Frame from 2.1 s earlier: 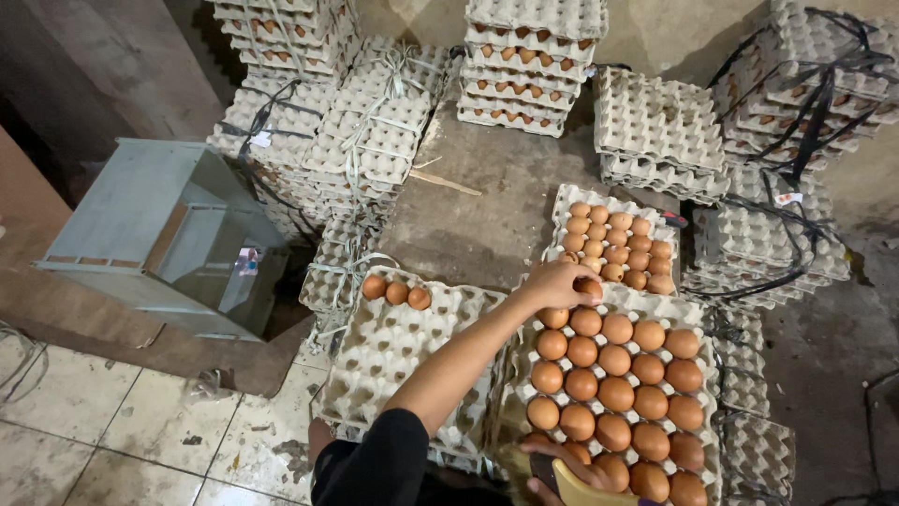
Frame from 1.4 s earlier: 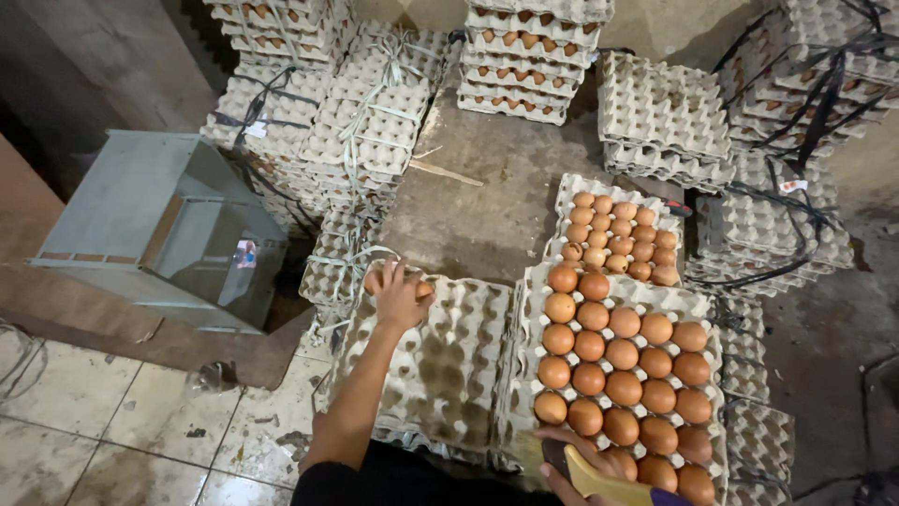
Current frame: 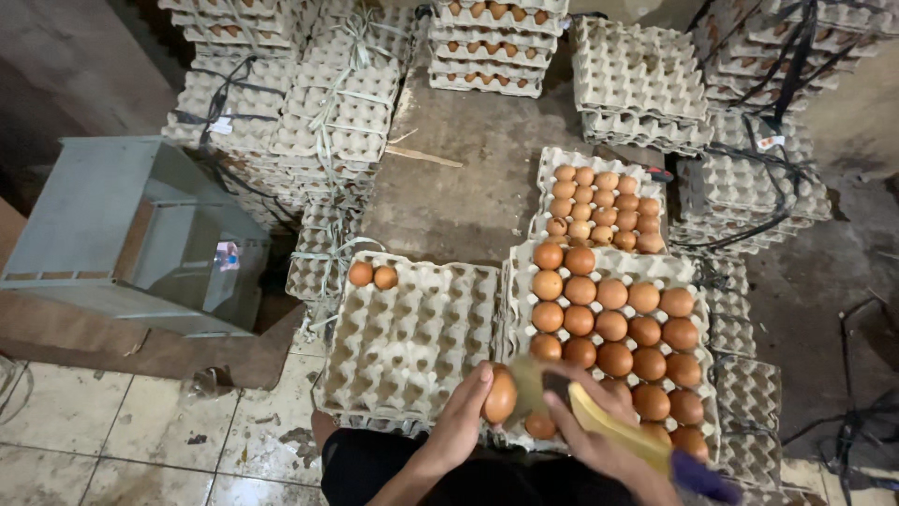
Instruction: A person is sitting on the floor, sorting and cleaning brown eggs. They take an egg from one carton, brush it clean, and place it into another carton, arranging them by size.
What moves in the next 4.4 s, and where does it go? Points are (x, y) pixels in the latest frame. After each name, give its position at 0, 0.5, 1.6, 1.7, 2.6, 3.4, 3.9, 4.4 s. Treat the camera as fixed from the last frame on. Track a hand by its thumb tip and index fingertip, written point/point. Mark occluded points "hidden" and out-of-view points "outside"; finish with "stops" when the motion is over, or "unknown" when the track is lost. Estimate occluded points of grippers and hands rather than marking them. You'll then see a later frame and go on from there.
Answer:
yellow brush with purple tip: (607, 424) (626, 431) (621, 432) (635, 428) (635, 426) (626, 468) (624, 441) (633, 424)
brown egg: (497, 394) (508, 386) (492, 406) (494, 404) (510, 408) (513, 387) (495, 378) (506, 390)
left hand: (490, 376)/(515, 388) (512, 404)/(495, 370) (502, 446)/(503, 393) (504, 445)/(511, 390) (518, 452)/(523, 388) (521, 411)/(514, 368) (498, 399)/(494, 361) (530, 427)/(505, 366)
right hand: (552, 403)/(544, 372) (560, 428)/(549, 409) (557, 448)/(536, 418) (567, 430)/(546, 405) (578, 442)/(570, 423) (547, 472)/(522, 445) (557, 439)/(541, 409) (564, 420)/(545, 390)

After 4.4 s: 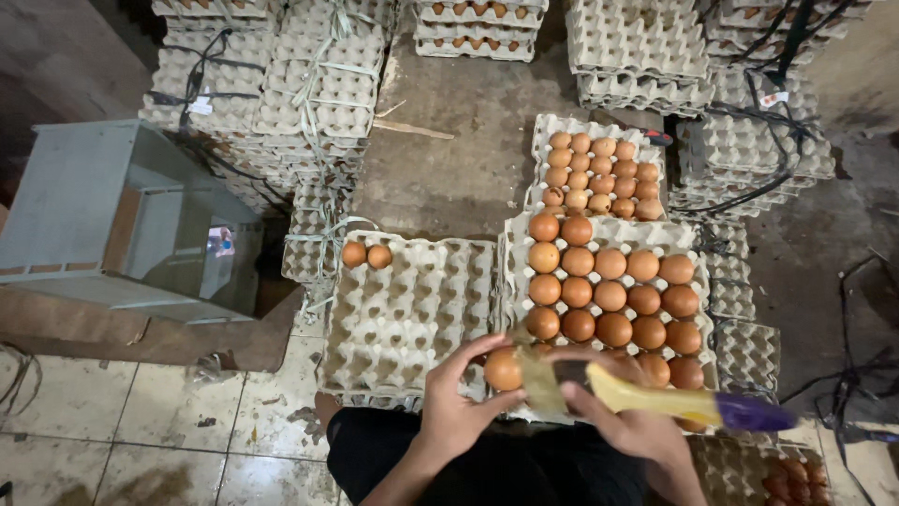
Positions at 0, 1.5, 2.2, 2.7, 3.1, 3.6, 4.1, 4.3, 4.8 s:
yellow brush with purple tip: (635, 398) (647, 208) (608, 216) (760, 297) (640, 405) (643, 414) (641, 448) (641, 439) (628, 427)
brown egg: (504, 368) (629, 226) (613, 232) stops
brown egg: (378, 256) hidden (381, 255) (413, 277) (504, 357) (505, 380) (512, 384) (514, 378) (496, 365)
left hand: (529, 404)/(503, 344) (415, 270)/(394, 249) (391, 267)/(382, 249) (412, 285)/(416, 267) (486, 346)/(519, 348) (501, 377)/(519, 363) (498, 371)/(526, 374) (501, 371)/(528, 371) (509, 380)/(514, 356)
right hand: (564, 396)/(544, 367) (624, 245)/(646, 235) (615, 241)/(620, 227) (720, 327)/(786, 280) (587, 406)/(585, 350) (569, 389)/(593, 325) (559, 435)/(554, 399) (560, 431)/(558, 397) (562, 419)/(556, 383)

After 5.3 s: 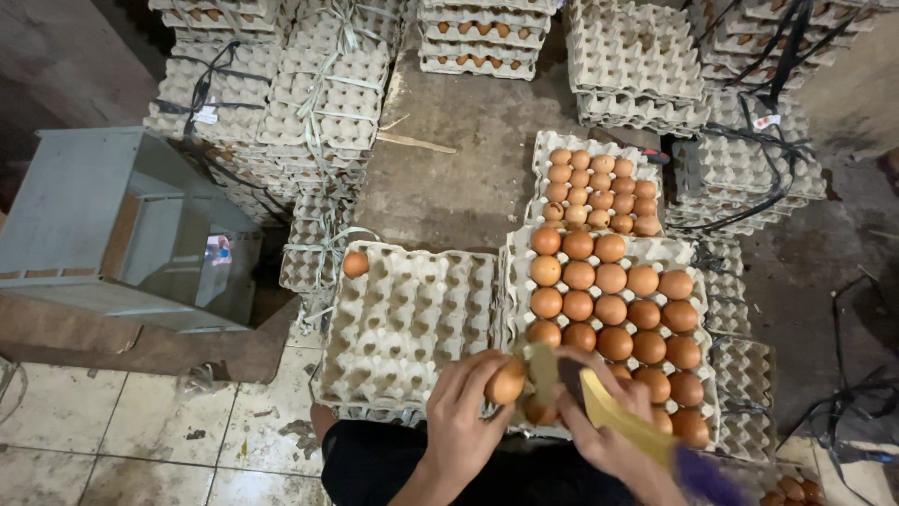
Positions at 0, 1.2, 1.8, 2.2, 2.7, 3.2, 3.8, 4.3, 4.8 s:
yellow brush with purple tip: (618, 416) (656, 428) (659, 443) (636, 462) (648, 422) (627, 446) (638, 418) (631, 425) (674, 430)
brown egg: (504, 379) (507, 398) (508, 384) (499, 382) (487, 376) (484, 385) (484, 391) (488, 400) (506, 414)
left hand: (513, 394)/(505, 370) (513, 432)/(513, 377) (522, 419)/(516, 365) (525, 400)/(501, 362) (513, 402)/(488, 355) (471, 408)/(500, 360) (511, 405)/(485, 374) (501, 400)/(490, 385) (531, 454)/(515, 388)
right hand: (564, 401)/(554, 367) (572, 441)/(550, 404) (573, 472)/(549, 438) (542, 483)/(521, 442) (578, 396)/(568, 355) (549, 475)/(520, 439) (545, 421)/(532, 373) (550, 412)/(540, 372) (570, 436)/(552, 390)

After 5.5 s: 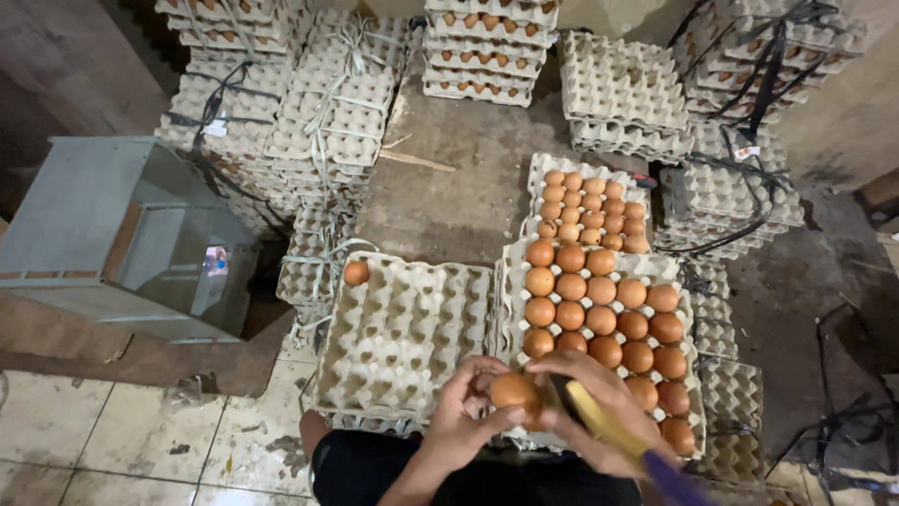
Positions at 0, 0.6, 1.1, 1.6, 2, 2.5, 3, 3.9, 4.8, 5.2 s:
yellow brush with purple tip: (607, 424) (594, 373) (631, 244) (617, 252) (623, 250) (652, 327) (623, 403) (627, 427) (630, 420) (650, 431)
brown egg: (514, 396) (554, 347) (588, 310) (614, 283) (630, 266) stops
brown egg: (355, 273) (355, 273) (357, 271) (358, 269) (383, 293) (450, 357) (485, 378) (488, 373) (488, 404) (501, 413)
left hand: (526, 420)/(509, 383) (482, 341)/(518, 342) (387, 279)/(368, 265) (370, 280)/(357, 267) (373, 294)/(371, 294) (432, 352)/(463, 337) (466, 374)/(495, 366) (499, 402)/(502, 360) (517, 439)/(485, 376) (516, 452)/(511, 391)
right hand: (540, 421)/(530, 376) (562, 379)/(557, 337) (635, 273)/(652, 256) (622, 281)/(636, 262) (625, 278)/(634, 255) (620, 327)/(612, 327) (560, 389)/(540, 364) (556, 426)/(530, 396) (562, 428)/(537, 404) (576, 427)/(545, 392)

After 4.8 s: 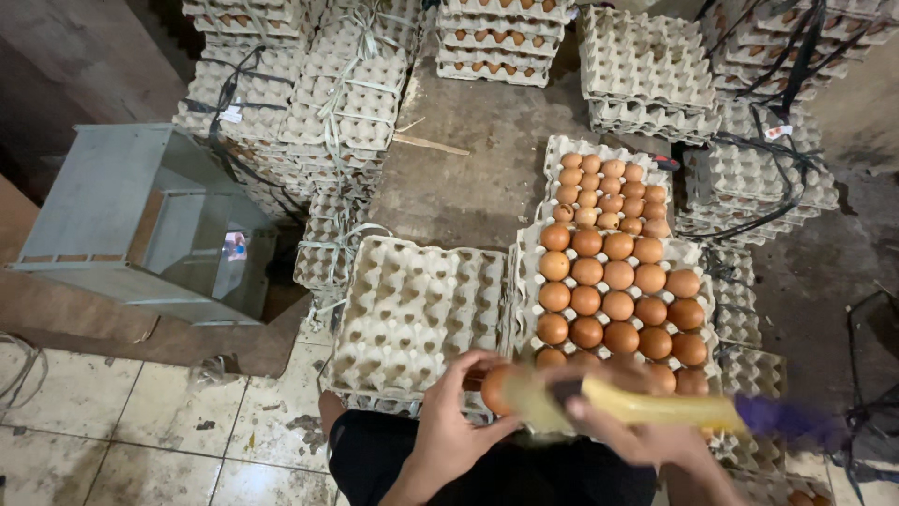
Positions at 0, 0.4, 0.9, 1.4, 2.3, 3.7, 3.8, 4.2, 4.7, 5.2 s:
yellow brush with purple tip: (646, 408) (667, 419) (677, 403) (672, 397) (663, 430) (650, 415) (648, 439) (683, 430) (659, 450) (650, 429)
brown egg: (500, 389) (512, 396) (517, 385) (526, 388) (527, 382) (511, 371) (515, 372) (511, 380) (502, 371) (499, 362)
left hand: (529, 425)/(497, 361) (528, 437)/(524, 376) (517, 418)/(526, 363) (543, 429)/(531, 370) (552, 400)/(534, 362) (523, 382)/(508, 359) (513, 383)/(511, 359) (534, 415)/(503, 363) (467, 390)/(499, 349) (499, 387)/(476, 334)
right hand: (575, 414)/(550, 390) (590, 413)/(558, 378) (595, 387)/(574, 353) (597, 388)/(580, 359) (589, 413)/(574, 375) (584, 400)/(570, 363) (576, 433)/(552, 398) (614, 431)/(582, 399) (574, 427)/(553, 396) (576, 425)/(552, 396)

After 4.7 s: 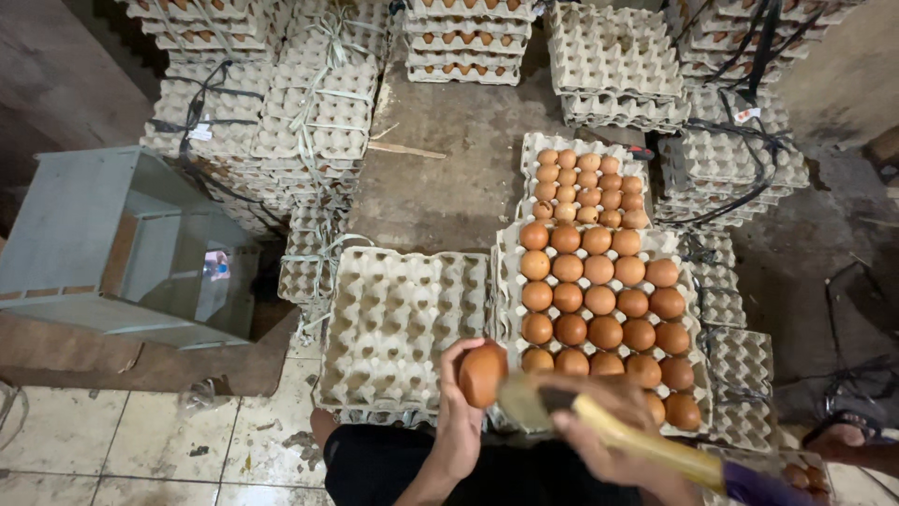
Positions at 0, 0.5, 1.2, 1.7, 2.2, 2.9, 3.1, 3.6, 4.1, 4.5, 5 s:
yellow brush with purple tip: (639, 441) (631, 420) (606, 417) (622, 432) (622, 411) (628, 376) (675, 275) (647, 226) (634, 223) (701, 253) (780, 435)
brown egg: (482, 374) (478, 365) (479, 367) (471, 359) (502, 380) (565, 372) (637, 271) (646, 257) (654, 247) (659, 239) (659, 239)
gray cardboard egg tray: (405, 329) (405, 329) (405, 329) (405, 329) (405, 329) (405, 329) (405, 329) (412, 336) (408, 333) (410, 331) (390, 315)
left hand: (447, 397)/(479, 351) (479, 391)/(453, 339) (497, 376)/(463, 359) (445, 376)/(469, 336) (521, 417)/(485, 369) (560, 412)/(530, 369) (465, 347)/(428, 315) (441, 358)/(400, 302) (438, 357)/(410, 299) (439, 357)/(429, 309) (438, 344)/(411, 296)
right hand: (554, 426)/(533, 396) (558, 422)/(534, 394) (545, 393)/(533, 355) (554, 431)/(529, 400) (562, 401)/(542, 362) (571, 394)/(567, 357) (645, 290)/(651, 289) (651, 251)/(667, 245) (648, 250)/(675, 244) (696, 280)/(721, 284) (747, 431)/(748, 450)

